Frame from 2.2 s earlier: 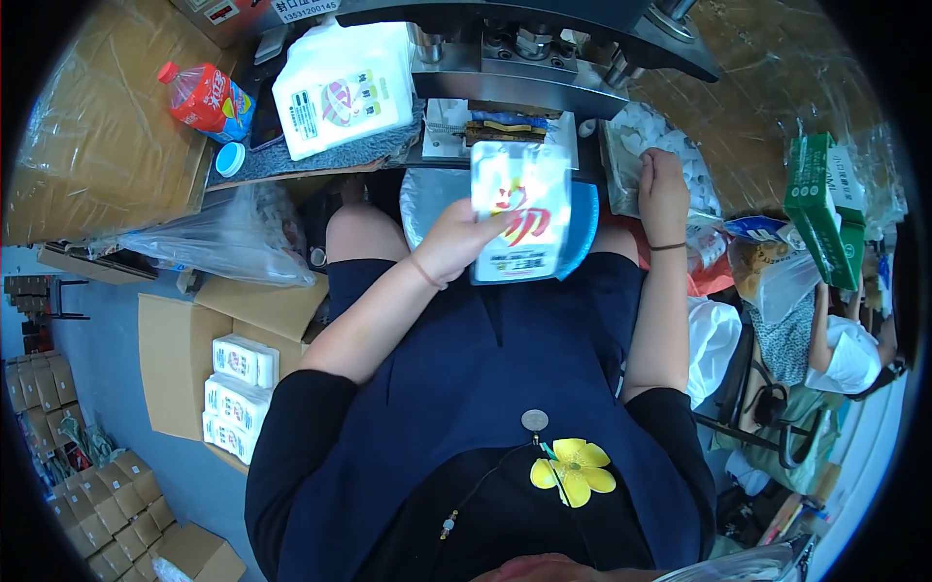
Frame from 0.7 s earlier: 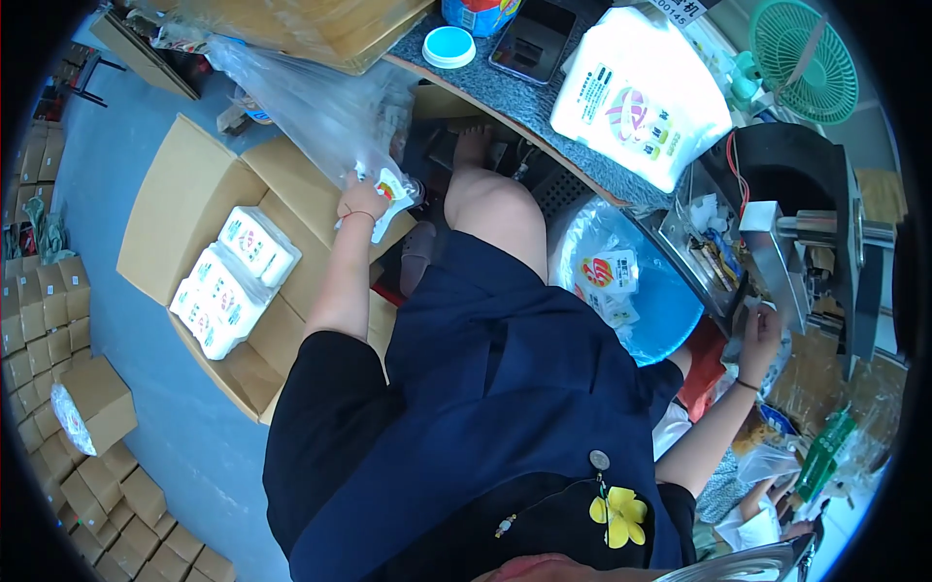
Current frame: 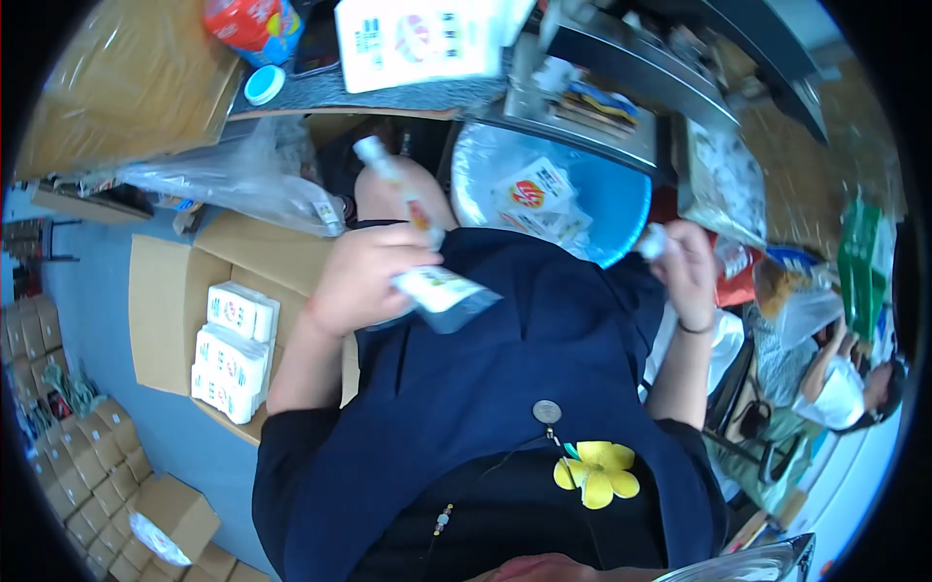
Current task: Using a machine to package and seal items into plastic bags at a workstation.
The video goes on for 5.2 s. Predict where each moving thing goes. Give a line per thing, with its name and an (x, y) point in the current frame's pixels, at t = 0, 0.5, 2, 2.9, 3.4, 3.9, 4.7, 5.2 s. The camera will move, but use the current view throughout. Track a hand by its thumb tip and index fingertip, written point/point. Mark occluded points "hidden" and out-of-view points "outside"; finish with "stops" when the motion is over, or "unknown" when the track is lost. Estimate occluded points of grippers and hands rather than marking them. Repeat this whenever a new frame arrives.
white printed soup pouch: (437, 291) (534, 255) (497, 177) (408, 78) (599, 201) (641, 256) (603, 182) (603, 182)
white printed soup pouch: (408, 204) (537, 245) (543, 206) (726, 268) (735, 262) stops
white printed soup pouch: hidden hidden hidden hidden hidden (441, 39) (422, 48) (583, 187)
small white plastic spout: (652, 242) hidden hidden hidden (688, 223) (652, 209) hidden hidden
small white plastic spout: hidden hidden hidden hidden hidden hidden (657, 206) (638, 135)
left hand: (408, 281)/(429, 259) (518, 245)/(506, 235) (457, 194)/(470, 174) (396, 129)/(412, 97) (563, 198)/(551, 197) (600, 248)/(609, 248) (463, 90)/(458, 44) (563, 195)/(555, 188)
right hand: (666, 239)/(661, 239) (630, 269)/(625, 261) (536, 220)/(523, 205) (701, 257)/(694, 257) (684, 231)/(686, 213) (654, 201)/(648, 197) (657, 207)/(650, 203) (645, 145)/(641, 139)

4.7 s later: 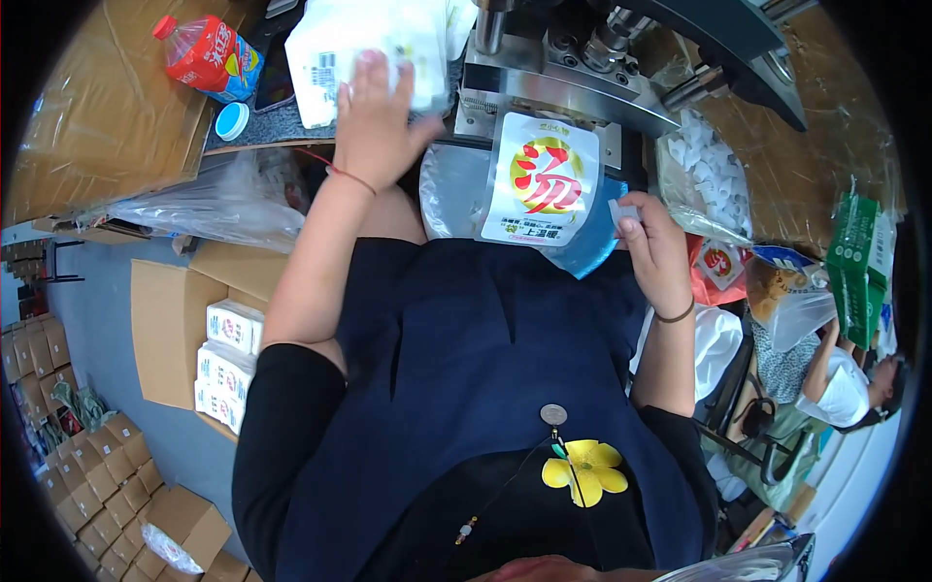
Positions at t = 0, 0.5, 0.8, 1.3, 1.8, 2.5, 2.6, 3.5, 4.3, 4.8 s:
white printed soup pouch: (367, 73) (526, 205) (576, 264) (580, 268) (575, 250) (542, 188) (542, 188) hidden hidden hidden
white printed soup pouch: hidden hidden hidden hidden (368, 64) (396, 108) (387, 130) (556, 202) (552, 196) hidden
white printed soup pouch: hidden hidden hidden hidden hidden hidden (371, 64) (371, 64) (495, 178) (567, 239)
small white plastic spout: (625, 214) (586, 143) (610, 205) (616, 197) (601, 189) hidden hidden hidden hidden hidden
small white plastic spout: hidden hidden hidden hidden hidden hidden (711, 164) (569, 120) hidden hidden
left hand: (418, 108)/(407, 63) (517, 211)/(511, 203) (568, 249)/(575, 257) (579, 263)/(577, 263) (564, 266)/(578, 249) (423, 141)/(429, 102) (403, 147)/(406, 118) (549, 200)/(558, 187) (481, 190)/(477, 180) (557, 255)/(569, 242)
right hand: (623, 215)/(617, 211) (594, 153)/(592, 147) (611, 192)/(607, 193) (612, 199)/(619, 191) (676, 161)/(672, 136) (706, 168)/(700, 144) (719, 183)/(708, 151) (696, 187)/(698, 172) (597, 174)/(595, 156) (675, 161)/(677, 138)

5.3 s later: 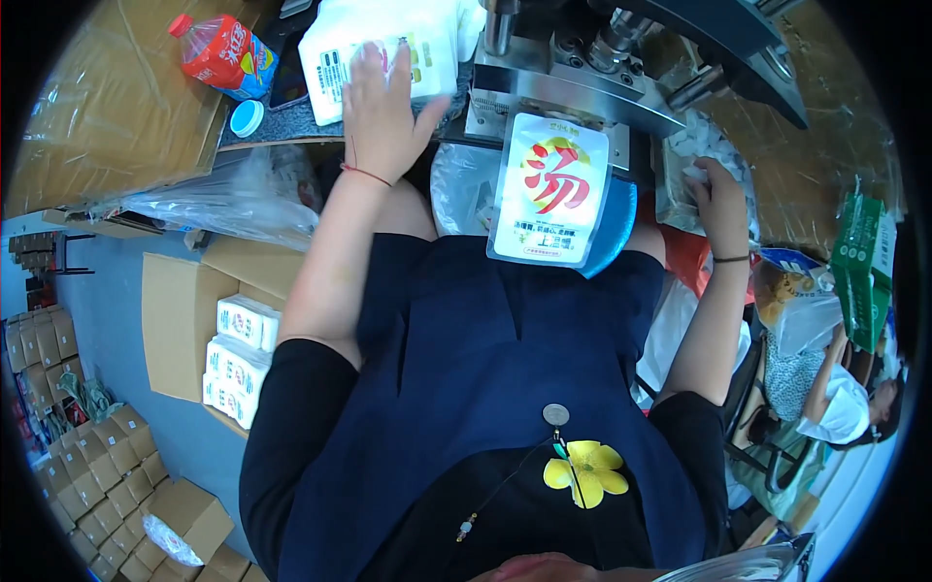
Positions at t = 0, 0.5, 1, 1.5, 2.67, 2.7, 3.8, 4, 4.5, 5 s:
white printed soup pouch: (379, 70) (523, 196) (575, 230) (551, 186) hidden hidden hidden hidden hidden hidden
white printed soup pouch: hidden hidden (377, 66) (374, 69) (560, 189) (555, 189) hidden hidden hidden hidden
white printed soup pouch: hidden hidden hidden hidden (383, 68) (383, 68) (576, 239) (582, 250) (596, 256) (555, 188)
small white plastic spout: (696, 173) (614, 152) (596, 170) hidden hidden hidden hidden hidden hidden hidden
small white plastic spout: hidden hidden hidden hidden hidden hidden (634, 169) (632, 185) (640, 197) hidden
left hand: (440, 101)/(410, 54) (510, 196)/(502, 194) (564, 248)/(579, 231) (447, 97)/(411, 59) (556, 186)/(567, 171) (555, 179)/(565, 166) (567, 237)/(562, 236) (580, 244)/(575, 246) (592, 258)/(599, 260) (521, 147)/(516, 127)
right hand: (693, 177)/(697, 164) (612, 156)/(612, 149) (688, 159)/(688, 142) (703, 189)/(704, 171) (687, 172)/(692, 152) (684, 173)/(690, 154) (642, 165)/(635, 155) (633, 168)/(633, 173) (639, 188)/(635, 176) (695, 183)/(699, 169)

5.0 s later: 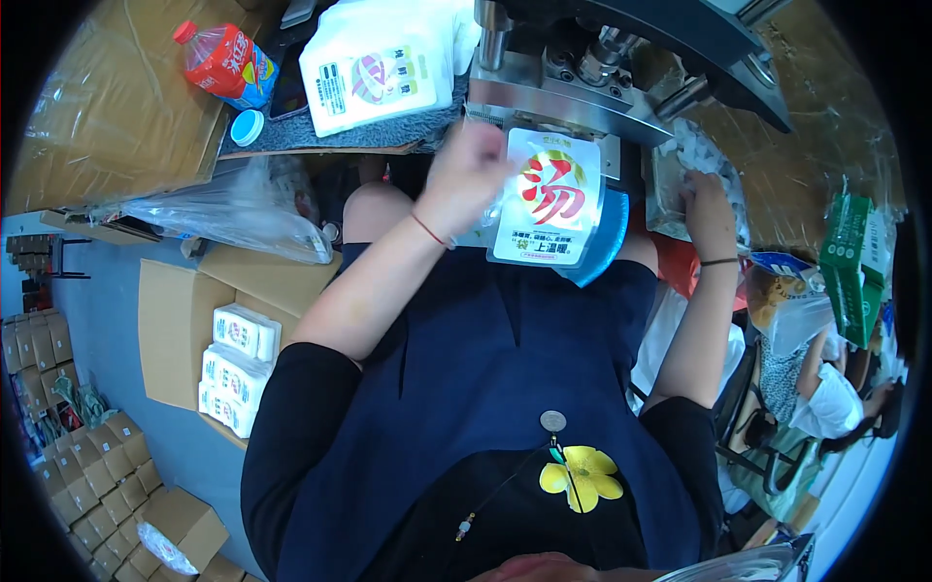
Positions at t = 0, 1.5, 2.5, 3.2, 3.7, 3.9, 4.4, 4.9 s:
white printed soup pouch: (376, 77) (544, 196) hidden hidden hidden hidden hidden hidden
white printed soup pouch: hidden (376, 77) (574, 260) (545, 195) (545, 195) hidden hidden hidden
white printed soup pouch: hidden hidden (379, 76) (373, 81) (518, 211) (554, 248) (547, 194) (545, 193)
white printed soup pouch: hidden hidden hidden hidden hidden hidden (378, 79) (439, 131)
small white plastic spout: hidden hidden hidden (687, 182) (597, 152) (602, 184) hidden hidden
left hand: (515, 159)/(510, 139) (509, 161)/(494, 133) (567, 256)/(574, 260) (428, 115)/(401, 70) (504, 206)/(499, 200) (544, 225)/(550, 232) (543, 189)/(553, 175) (400, 149)/(409, 129)
right hand: (686, 191)/(690, 177) (679, 169)/(682, 155) (621, 189)/(616, 186) (687, 187)/(695, 173) (598, 166)/(600, 156) (607, 176)/(604, 173) (674, 185)/(673, 165) (692, 178)/(694, 165)

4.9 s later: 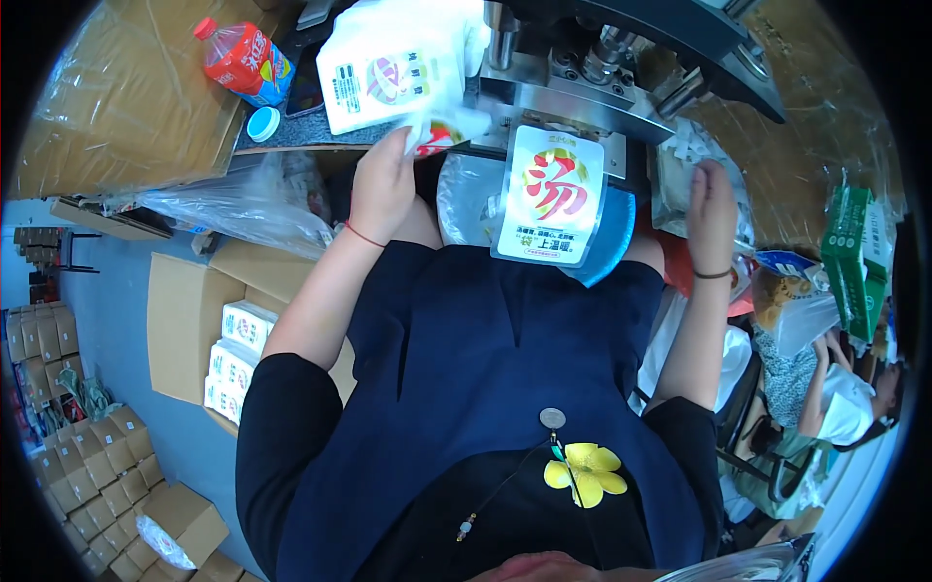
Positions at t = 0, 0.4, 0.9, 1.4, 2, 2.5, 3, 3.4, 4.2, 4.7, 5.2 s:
white printed soup pouch: (449, 131) (552, 229) (559, 197) (550, 195) hidden hidden hidden hidden hidden hidden hidden
white printed soup pouch: hidden hidden (389, 79) (419, 146) (558, 261) (574, 267) (545, 202) (534, 215) stops
small white plastic spout: (700, 175) (584, 166) hidden hidden hidden hidden hidden hidden hidden hidden hidden
small white plastic spout: hidden hidden hidden (710, 174) (604, 192) (613, 209) hidden hidden hidden hidden hidden
left hand: (411, 147)/(420, 129) (547, 223)/(545, 223) (554, 197)/(567, 182) (433, 162)/(439, 129) (563, 238)/(563, 249) (583, 262)/(588, 263) (554, 187)/(564, 175) (476, 179)/(500, 174) (434, 210)/(441, 235) (436, 211)/(447, 236) (444, 211)/(456, 235)
right hand: (695, 176)/(696, 164) (597, 170)/(595, 156) (691, 191)/(697, 168) (697, 181)/(699, 178) (612, 173)/(608, 170) (618, 195)/(614, 195) (610, 237)/(615, 234) (593, 334)/(601, 336) (521, 536)/(529, 536) unknown

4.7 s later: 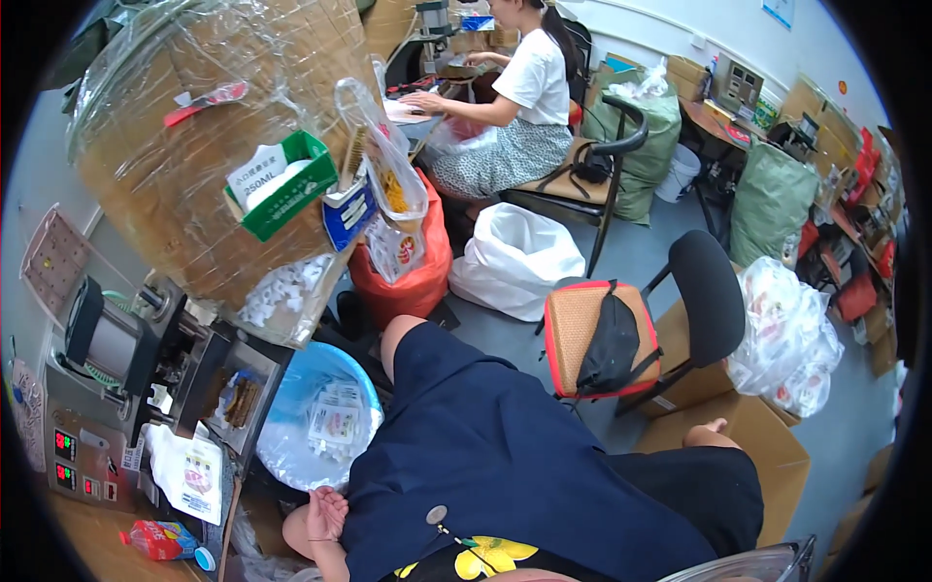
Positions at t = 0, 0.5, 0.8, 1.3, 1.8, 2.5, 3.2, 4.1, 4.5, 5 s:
white printed soup pouch: (186, 474) (186, 474) (186, 474) (186, 474) (186, 474) (186, 474) (186, 474) (186, 474) (192, 471) (227, 481)
left hand: (305, 489)/(326, 488) (309, 484)/(329, 482) (313, 487)/(331, 483) (313, 508)/(328, 501) outside outside outside outside (235, 470)/(199, 466) (243, 491)/(234, 473)

